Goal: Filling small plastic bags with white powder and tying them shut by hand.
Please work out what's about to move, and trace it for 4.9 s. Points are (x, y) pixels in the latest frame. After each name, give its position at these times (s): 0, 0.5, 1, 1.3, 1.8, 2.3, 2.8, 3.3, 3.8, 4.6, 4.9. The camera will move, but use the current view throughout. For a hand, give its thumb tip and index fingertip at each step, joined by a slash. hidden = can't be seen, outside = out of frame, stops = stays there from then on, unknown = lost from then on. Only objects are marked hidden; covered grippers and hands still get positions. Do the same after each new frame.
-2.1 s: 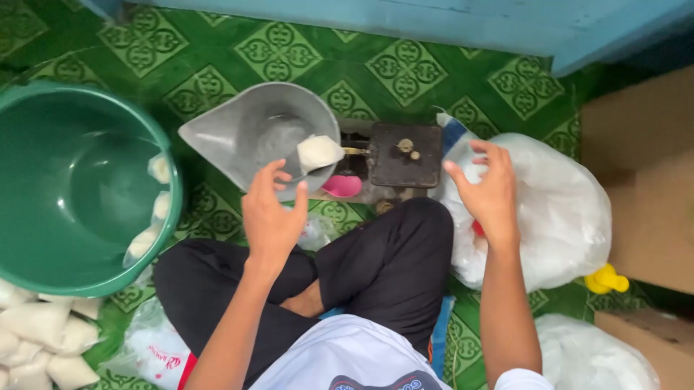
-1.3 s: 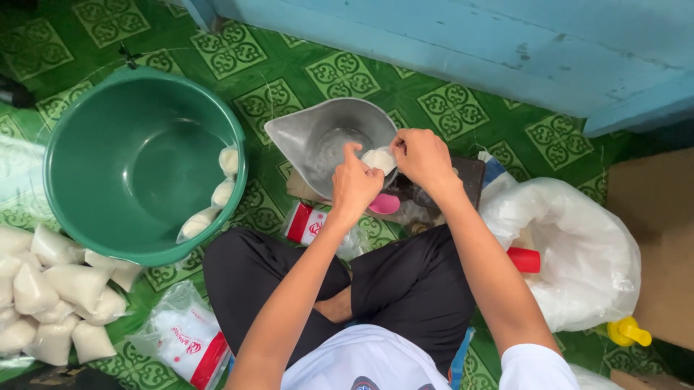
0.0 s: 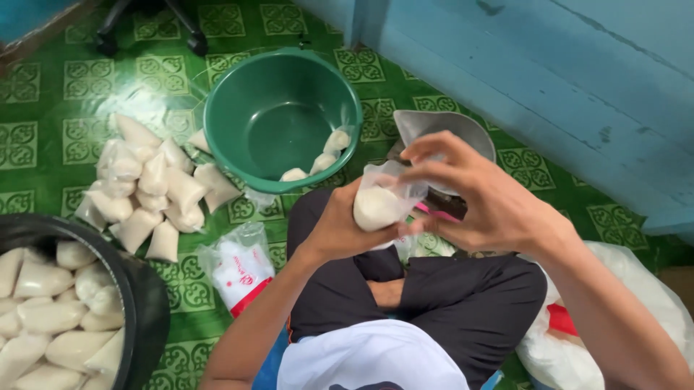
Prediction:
small plastic bag of white powder: (380, 205) (347, 276) (329, 301) (311, 302) (309, 305) (304, 282) (314, 241) (304, 249) (300, 275) (292, 222) (311, 211)
left hand: (403, 228)/(394, 187) (376, 293)/(369, 264) (364, 322)/(348, 310) (347, 319)/(337, 314) (340, 331)/(334, 320) (326, 311)/(331, 221) (346, 268)/(339, 241) (349, 264)/(334, 259) (338, 294)/(330, 283) (317, 232)/(310, 196) (306, 202)/(307, 201)
right hand: (415, 227)/(397, 186) (395, 270)/(390, 275) (333, 302)/(371, 273) (328, 294)/(368, 289) (351, 289)/(396, 282) (329, 304)/(336, 259) (312, 269)/(320, 227) (304, 240)/(334, 235) (311, 265)/(351, 253) (317, 218)/(314, 216) (332, 200)/(333, 200)

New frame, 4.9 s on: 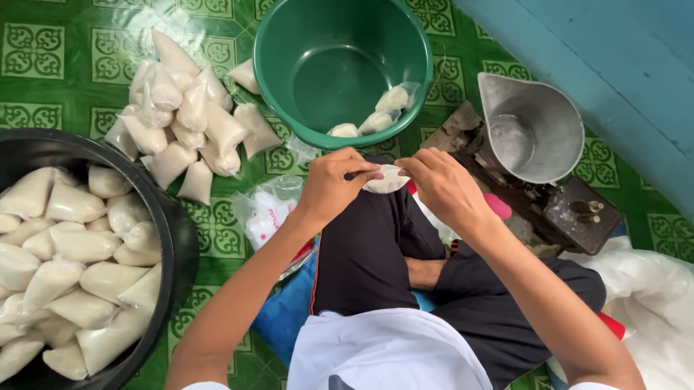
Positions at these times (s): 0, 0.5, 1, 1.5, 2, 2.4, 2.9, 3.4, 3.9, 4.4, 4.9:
small plastic bag of white powder: (384, 179) (392, 182) (395, 185) (384, 195) (382, 200) (378, 210) (379, 221) (379, 229) (384, 231) (387, 263) (388, 248)
left hand: (376, 167)/(378, 166) (383, 190)/(380, 153) (374, 191)/(366, 193) (365, 192)/(360, 199) (356, 197)/(356, 208) (360, 208)/(353, 214) (358, 222)/(348, 232) (361, 224)/(349, 234) (360, 234)/(353, 250) (370, 277)/(370, 280) (376, 246)/(373, 270)
right hand: (404, 169)/(403, 169) (400, 168)/(406, 174) (405, 178)/(415, 181) (404, 197)/(400, 188) (404, 204)/(402, 201) (397, 204)/(406, 210) (401, 220)/(409, 225) (406, 222)/(415, 232) (417, 233)/(416, 238) (397, 254)/(420, 266) (394, 246)/(420, 251)

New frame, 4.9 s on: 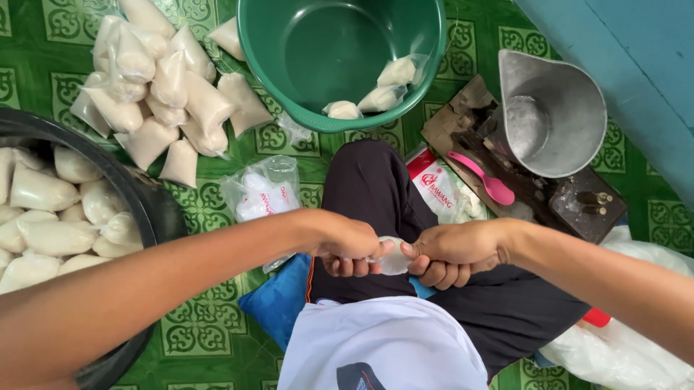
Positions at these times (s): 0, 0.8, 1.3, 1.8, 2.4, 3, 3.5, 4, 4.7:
small plastic bag of white powder: (391, 256) (400, 239) (474, 178) (461, 341) (444, 248) (504, 95) (396, 212) (371, 181) (369, 186)
left hand: (379, 252)/(374, 277) (393, 235)/(391, 251) (447, 227)/(437, 233) (428, 285)/(405, 301) (398, 234)/(385, 243) (488, 180)/(480, 172) (369, 231)/(373, 229) (357, 172)/(352, 190) (366, 175)/(371, 180)
right hand: (398, 254)/(427, 262) (416, 250)/(433, 260) (411, 259)/(422, 267) (466, 256)/(458, 251) (455, 229)/(488, 233) (469, 184)/(475, 218) (432, 226)/(434, 230) (391, 167)/(397, 187) (379, 173)/(380, 156)

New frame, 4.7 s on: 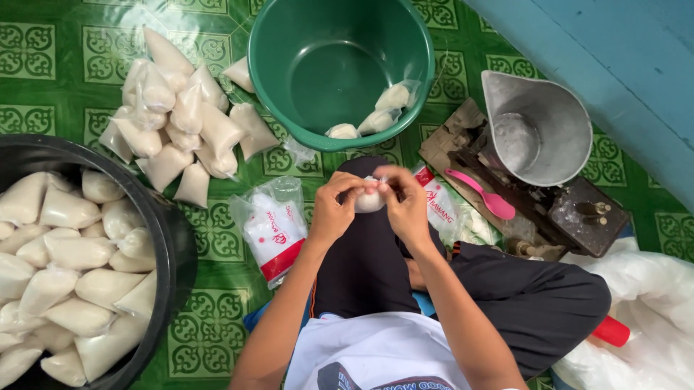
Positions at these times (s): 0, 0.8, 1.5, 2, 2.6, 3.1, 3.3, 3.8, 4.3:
left hand: (366, 185)/(372, 190) (374, 183)/(372, 180) (373, 190)/(375, 175) (374, 190)/(378, 187) (366, 190)/(364, 196) (357, 187)/(357, 196) (356, 185)/(353, 196) (368, 202)/(371, 197) (364, 190)/(376, 202)
right hand: (380, 185)/(380, 169) (372, 193)/(371, 182) (384, 191)/(381, 195) (377, 198)/(378, 196) (377, 192)/(382, 194) (384, 198)/(390, 206) (383, 192)/(389, 199) (381, 203)/(382, 202) (393, 196)/(387, 198)

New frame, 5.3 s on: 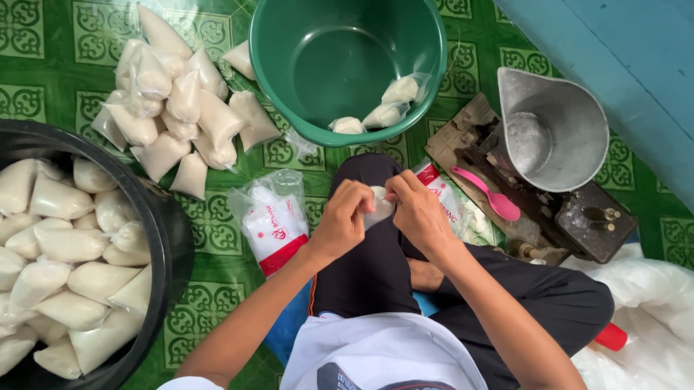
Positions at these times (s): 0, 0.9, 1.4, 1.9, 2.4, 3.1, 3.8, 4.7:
small plastic bag of white powder: (377, 206) (385, 212) (382, 191) (385, 189) (384, 192) (388, 195) (379, 198) (380, 193)
left hand: (369, 196)/(367, 214) (384, 185)/(379, 198) (383, 180)/(375, 186) (388, 191)/(388, 193) (385, 185)/(375, 169) (387, 195)/(384, 159) (377, 197)/(382, 162) (382, 189)/(379, 187)
right hand: (388, 189)/(391, 196) (408, 190)/(403, 201) (391, 182)/(390, 192) (392, 187)/(391, 181) (388, 190)/(387, 183) (401, 187)/(390, 194) (388, 195)/(386, 194) (392, 186)/(389, 184)

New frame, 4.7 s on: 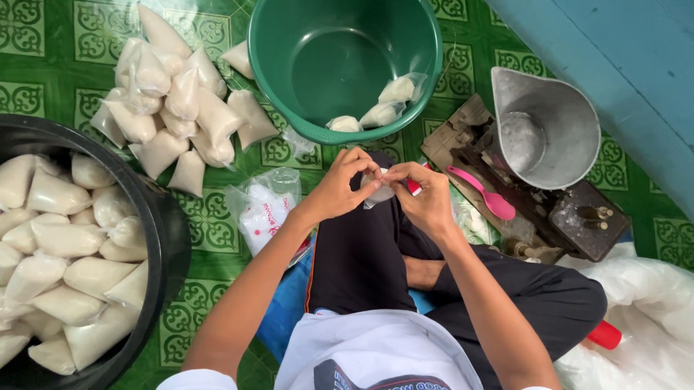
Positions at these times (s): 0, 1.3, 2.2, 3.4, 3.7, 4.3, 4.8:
small plastic bag of white powder: (376, 188) (376, 190) (383, 191) (379, 193) (378, 197) (401, 205) (364, 112)
left hand: (378, 184)/(375, 182) (384, 187)/(380, 187) (374, 189)/(372, 189) (376, 187)/(371, 189) (374, 188)/(368, 191) (418, 232)/(404, 186) (323, 244)/(300, 201)
right hand: (388, 181)/(385, 179) (385, 193)/(390, 196) (396, 184)/(393, 193) (396, 196)/(388, 194) (398, 199)/(385, 198) (431, 197)/(373, 213) (345, 148)/(367, 84)

